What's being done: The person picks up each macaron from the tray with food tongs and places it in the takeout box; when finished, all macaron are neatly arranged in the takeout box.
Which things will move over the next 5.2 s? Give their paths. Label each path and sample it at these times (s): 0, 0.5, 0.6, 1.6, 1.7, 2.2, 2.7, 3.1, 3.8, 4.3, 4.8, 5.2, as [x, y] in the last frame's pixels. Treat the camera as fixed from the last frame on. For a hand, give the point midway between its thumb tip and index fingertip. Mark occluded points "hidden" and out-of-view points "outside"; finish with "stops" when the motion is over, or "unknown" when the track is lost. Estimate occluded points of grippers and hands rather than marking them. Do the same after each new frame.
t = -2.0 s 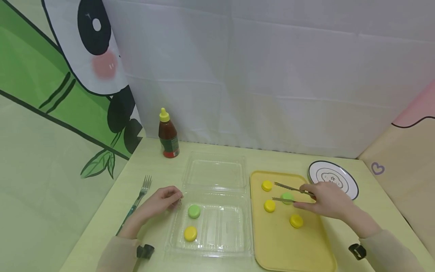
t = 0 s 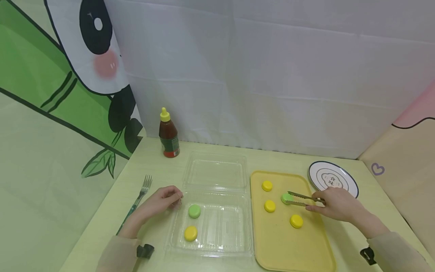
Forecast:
metal food tongs: [308, 201] [308, 201] [308, 201] [306, 199] [306, 198] [302, 195] [296, 191] [286, 190] [267, 190] [254, 194] [246, 199] [241, 202]
green macaron: [287, 199] [287, 198] [287, 198] [285, 196] [285, 195] [281, 192] [273, 188] [263, 188] [244, 190] [232, 195] [224, 201] [219, 206]
right hand: [302, 205] [302, 205] [302, 205] [302, 202] [302, 201] [298, 199] [292, 196] [283, 194] [267, 195] [256, 199] [248, 203] [242, 206]

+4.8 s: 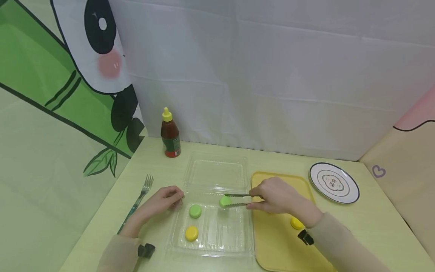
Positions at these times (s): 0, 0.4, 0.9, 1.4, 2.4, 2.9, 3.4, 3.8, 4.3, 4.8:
metal food tongs: [247, 199] [242, 203] [238, 206] [237, 206] [235, 207] [235, 207] [239, 206] [245, 203] [256, 199] [272, 200]
green macaron: [225, 202] [220, 206] [216, 210] stops
right hand: [249, 204] [243, 207] [238, 210] [235, 211] [234, 212] [234, 212] [238, 210] [244, 208] [256, 205] [271, 207]

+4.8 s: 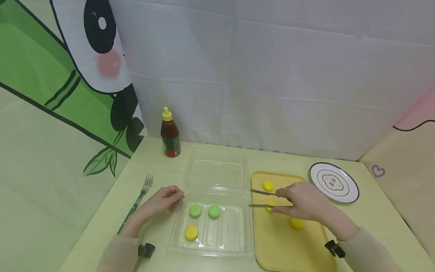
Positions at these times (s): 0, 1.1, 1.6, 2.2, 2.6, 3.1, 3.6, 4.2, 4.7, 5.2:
metal food tongs: [272, 200] [304, 214] [312, 221] [317, 225] [318, 226] [319, 227] [319, 227] [320, 226] [318, 221] [313, 214]
yellow macaron: [297, 222] [297, 222] [297, 222] [297, 222] [297, 222] [297, 222] [297, 222] [298, 221] [296, 217] [290, 209]
right hand: [271, 207] [302, 222] [309, 227] [313, 231] [317, 234] [317, 234] [318, 235] [321, 234] [319, 230] [313, 221]

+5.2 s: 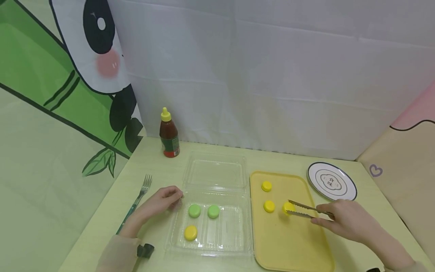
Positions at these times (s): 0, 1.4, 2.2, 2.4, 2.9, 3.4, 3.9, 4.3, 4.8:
metal food tongs: [311, 213] [275, 205] [253, 212] [251, 214] [242, 219] [237, 224] [233, 226] stops
yellow macaron: [289, 209] [252, 205] [232, 214] [229, 217] [221, 223] [215, 228] [212, 232] stops
right hand: [311, 220] [274, 212] [255, 217] [252, 219] [243, 224] [237, 228] [234, 231] stops

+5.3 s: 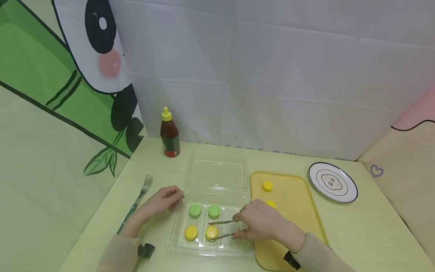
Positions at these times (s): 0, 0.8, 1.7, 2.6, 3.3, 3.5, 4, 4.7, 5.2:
metal food tongs: [232, 227] [234, 226] [247, 212] [264, 196] [274, 187] [277, 185] [282, 185] [285, 187] [286, 188]
right hand: [233, 232] [233, 230] [246, 218] [259, 199] [269, 190] [271, 189] [277, 189] [280, 191] [280, 192]

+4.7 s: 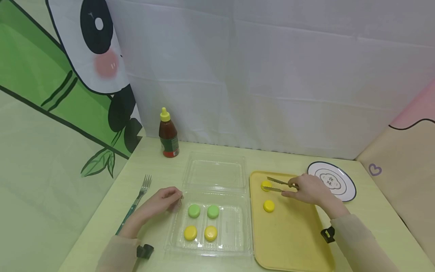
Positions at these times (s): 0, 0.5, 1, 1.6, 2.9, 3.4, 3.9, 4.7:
metal food tongs: [284, 187] [285, 188] [285, 188] [285, 187] [286, 187] [284, 187] [280, 189] [271, 193]
yellow macaron: [266, 185] [266, 185] [266, 185] [267, 185] [267, 185] [263, 185] [259, 186] [250, 193]
right hand: [279, 191] [279, 191] [278, 191] [279, 191] [281, 191] [279, 192] [276, 194] [272, 199]

